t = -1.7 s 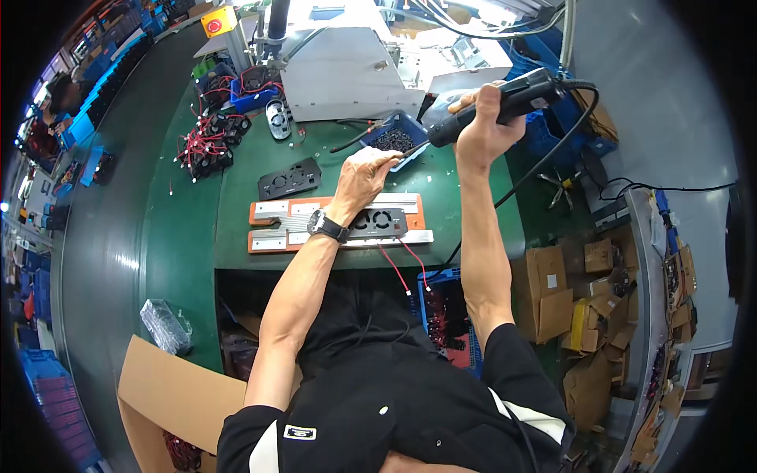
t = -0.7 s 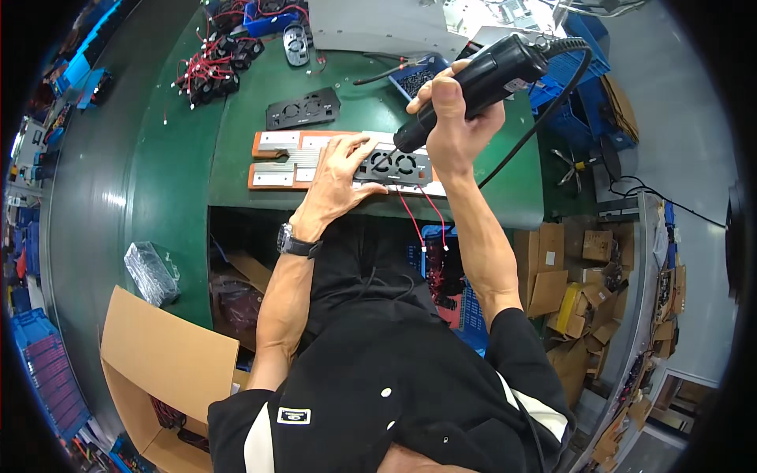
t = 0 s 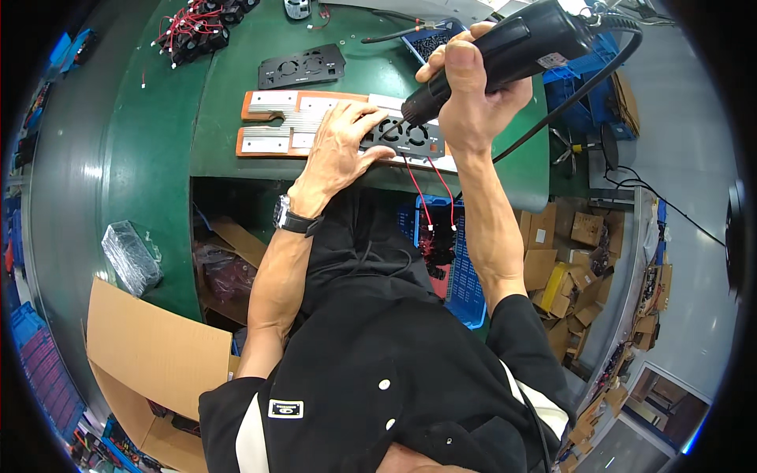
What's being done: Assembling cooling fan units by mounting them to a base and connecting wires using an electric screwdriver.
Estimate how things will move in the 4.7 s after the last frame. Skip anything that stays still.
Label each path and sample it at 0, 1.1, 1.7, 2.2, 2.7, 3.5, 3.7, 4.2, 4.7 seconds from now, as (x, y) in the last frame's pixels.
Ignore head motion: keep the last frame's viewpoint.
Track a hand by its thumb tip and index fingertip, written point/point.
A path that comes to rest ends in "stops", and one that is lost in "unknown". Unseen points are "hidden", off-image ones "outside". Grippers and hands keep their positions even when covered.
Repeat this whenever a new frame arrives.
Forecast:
black electric screwdriver: (499, 59) outside outside outside outside outside outside outside outside
black dual-fan unit with red wires: (402, 135) (408, 149) (522, 121) (562, 135) stops
small black fan with red wire: hidden hidden hidden (216, 44) (370, 159) (399, 138) (391, 131) stops
small black fan with red wire: hidden hidden hidden hidden (396, 127) (449, 135) (436, 136) (414, 137) (416, 136)
left hand: (390, 154)/(384, 114) (392, 171)/(406, 117) (229, 34)/(207, 46) (228, 37)/(216, 47) (399, 142)/(375, 115) (393, 151)/(403, 114) (388, 147)/(399, 119) (386, 150)/(393, 120) (300, 86)/(292, 50)
right hand: (440, 47)/(458, 30) (405, 172)/(420, 104) (512, 129)/(529, 116) (559, 159)/(564, 152) (382, 127)/(379, 99) (434, 155)/(448, 127) (425, 155)/(431, 118) (415, 152)/(418, 126) (437, 56)/(464, 28)

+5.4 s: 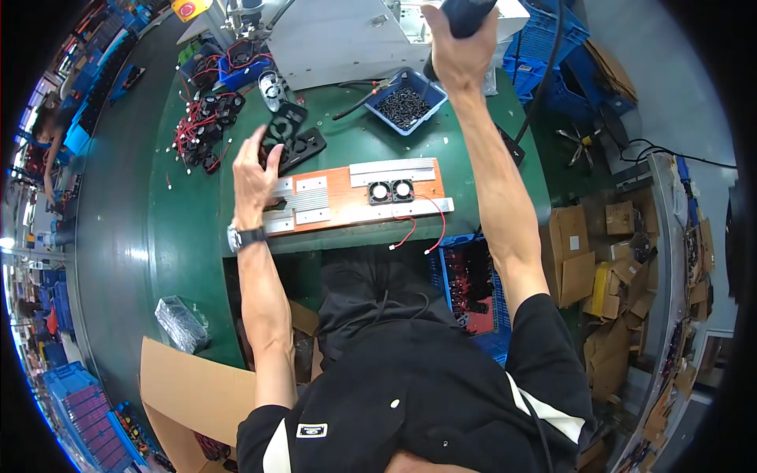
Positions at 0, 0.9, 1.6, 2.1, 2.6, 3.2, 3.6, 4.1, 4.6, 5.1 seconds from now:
black electric screwdriver: (459, 24) (470, 52) (463, 44) (497, 46) (504, 73) (506, 94) (496, 97) (481, 97) (474, 95) (459, 101)
black base plate with two grilles: (282, 130) (395, 188) stops
left hand: (287, 148)/(271, 127) (392, 214)/(388, 168) (392, 210)/(391, 170) (388, 157)/(372, 125) (380, 153)/(376, 145) (403, 197)/(394, 162) (399, 211)/(398, 173) stops
right hand: (419, 6)/(448, 2) (432, 42)/(457, 39) (425, 43)/(446, 43) (477, 22)/(493, 11) (502, 54)/(504, 24) (480, 78)/(495, 48) (472, 87)/(524, 56) (457, 90)/(504, 60) (446, 95)/(487, 60) (421, 110)/(457, 66)

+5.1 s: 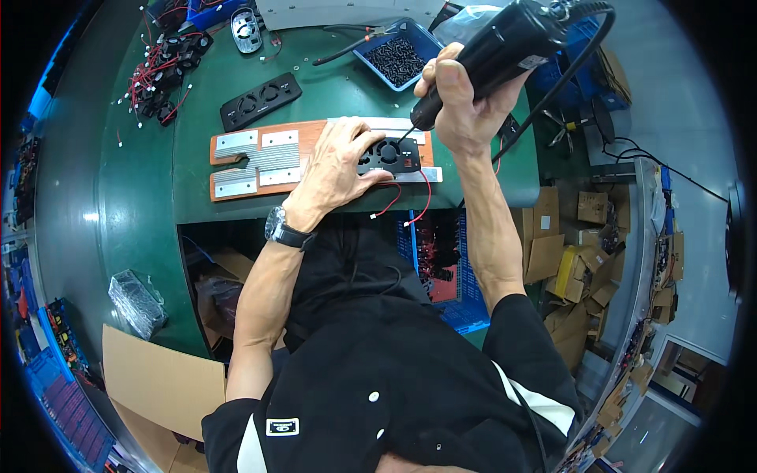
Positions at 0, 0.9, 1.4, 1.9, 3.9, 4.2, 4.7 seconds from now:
black electric screwdriver: (487, 65) (521, 10) (554, 29) (549, 47) (576, 105) (574, 107) (559, 92)
left hand: (385, 175)/(382, 135) (388, 164)/(379, 120) (394, 80)/(390, 69) (388, 119)/(380, 109) (342, 133)/(345, 129) (331, 132)/(345, 139) (350, 135)/(359, 131)
right hand: (436, 65)/(489, 26) outside (560, 5)/(607, 14) (533, 20)/(562, 4) (606, 116)/(571, 55) (607, 123)/(562, 59) (581, 89)/(587, 49)

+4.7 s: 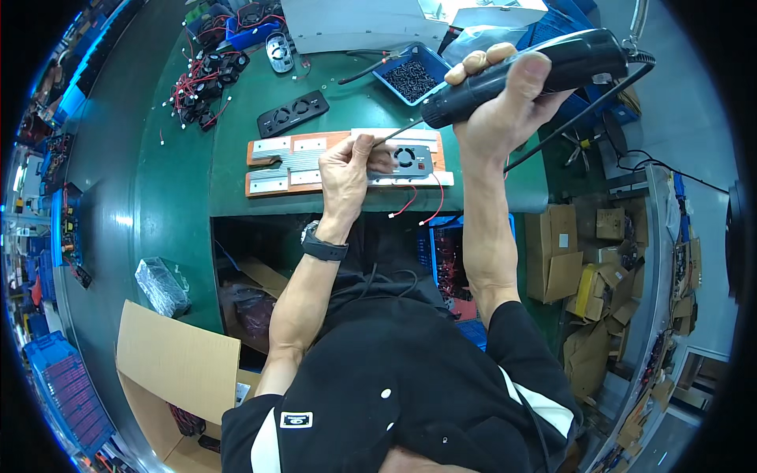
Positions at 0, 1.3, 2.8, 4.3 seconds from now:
black electric screwdriver: (524, 78) (435, 60) (503, 20) (437, 69)
left hand: (368, 139)/(376, 138) (392, 181)/(384, 142) (417, 87)/(410, 70) (381, 181)/(370, 140)
right hand: (531, 66)/(548, 41) (398, 71)/(420, 44) outside (393, 68)/(441, 40)

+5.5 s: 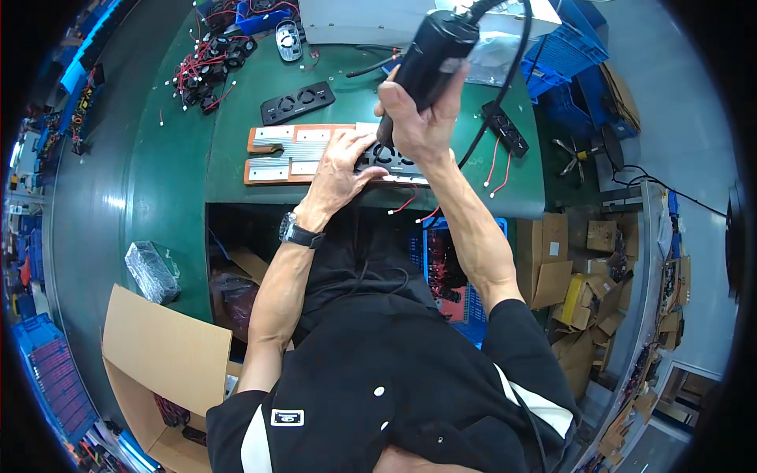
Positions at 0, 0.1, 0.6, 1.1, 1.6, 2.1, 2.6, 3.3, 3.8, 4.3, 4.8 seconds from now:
black electric screwdriver: (426, 69) (439, 62) outside stops
black base plate with two grilles: (393, 160) (393, 160) (382, 180) (530, 124) (519, 128) stops
small black fan with red wire: hidden hidden hidden hidden (207, 104) (214, 101) (374, 175) (387, 156) (374, 155) stops
left hand: (384, 174)/(377, 136) (383, 174)/(379, 136) (368, 201)/(375, 156) (276, 115)/(260, 94) (221, 102)/(200, 102) (194, 97)/(214, 96) (342, 148)/(356, 150) (384, 170)/(390, 142) (369, 167)/(375, 143) (342, 129)/(337, 95) (197, 98)/(177, 104)
right hand: (389, 79)/(423, 54) (402, 61)/(436, 39) (393, 202)/(392, 147) (519, 139)/(538, 121) (533, 141)/(547, 131) (510, 194)/(517, 169) (373, 197)/(376, 157) (388, 172)/(391, 137) (415, 217)/(414, 168) (420, 206)/(434, 157) (429, 206)/(433, 173)

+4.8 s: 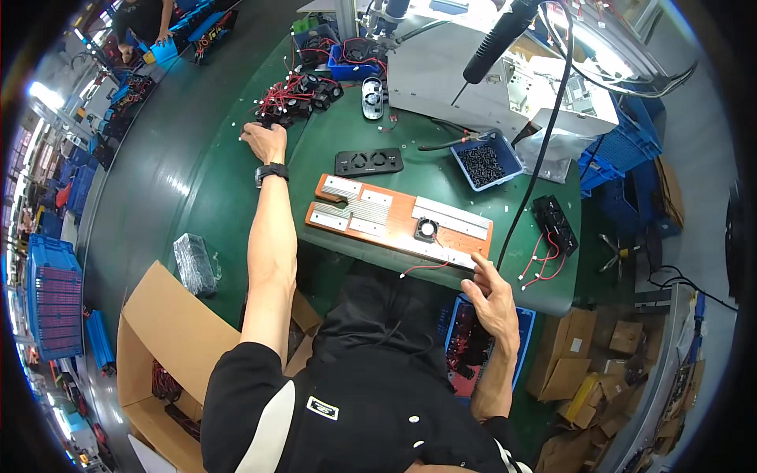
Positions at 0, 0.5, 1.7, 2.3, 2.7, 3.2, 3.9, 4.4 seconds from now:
black electric screwdriver: (499, 43) (499, 43) (499, 43) (499, 43) (499, 43) (499, 43) (555, 118) (565, 121)
black base plate with two grilles: (368, 162) (368, 162) (368, 162) (368, 162) (368, 162) (368, 158) (377, 163) (441, 233)
small black fan with red wire: (267, 122) (245, 127) (466, 257) (450, 235) stops
left hand: (275, 123)/(256, 122) (248, 125)/(245, 125) (420, 252)/(432, 213) (428, 244)/(436, 218) (426, 240)/(435, 214) (362, 173)/(355, 142) (391, 196)/(392, 162) (426, 243)/(438, 207)
right hand: (463, 283)/(474, 253) (466, 284)/(477, 256) (461, 273)/(468, 245) (447, 249)/(453, 222) (442, 245)/(448, 218) (484, 95)/(518, 76) (534, 91)/(561, 96) (543, 89)/(573, 90)

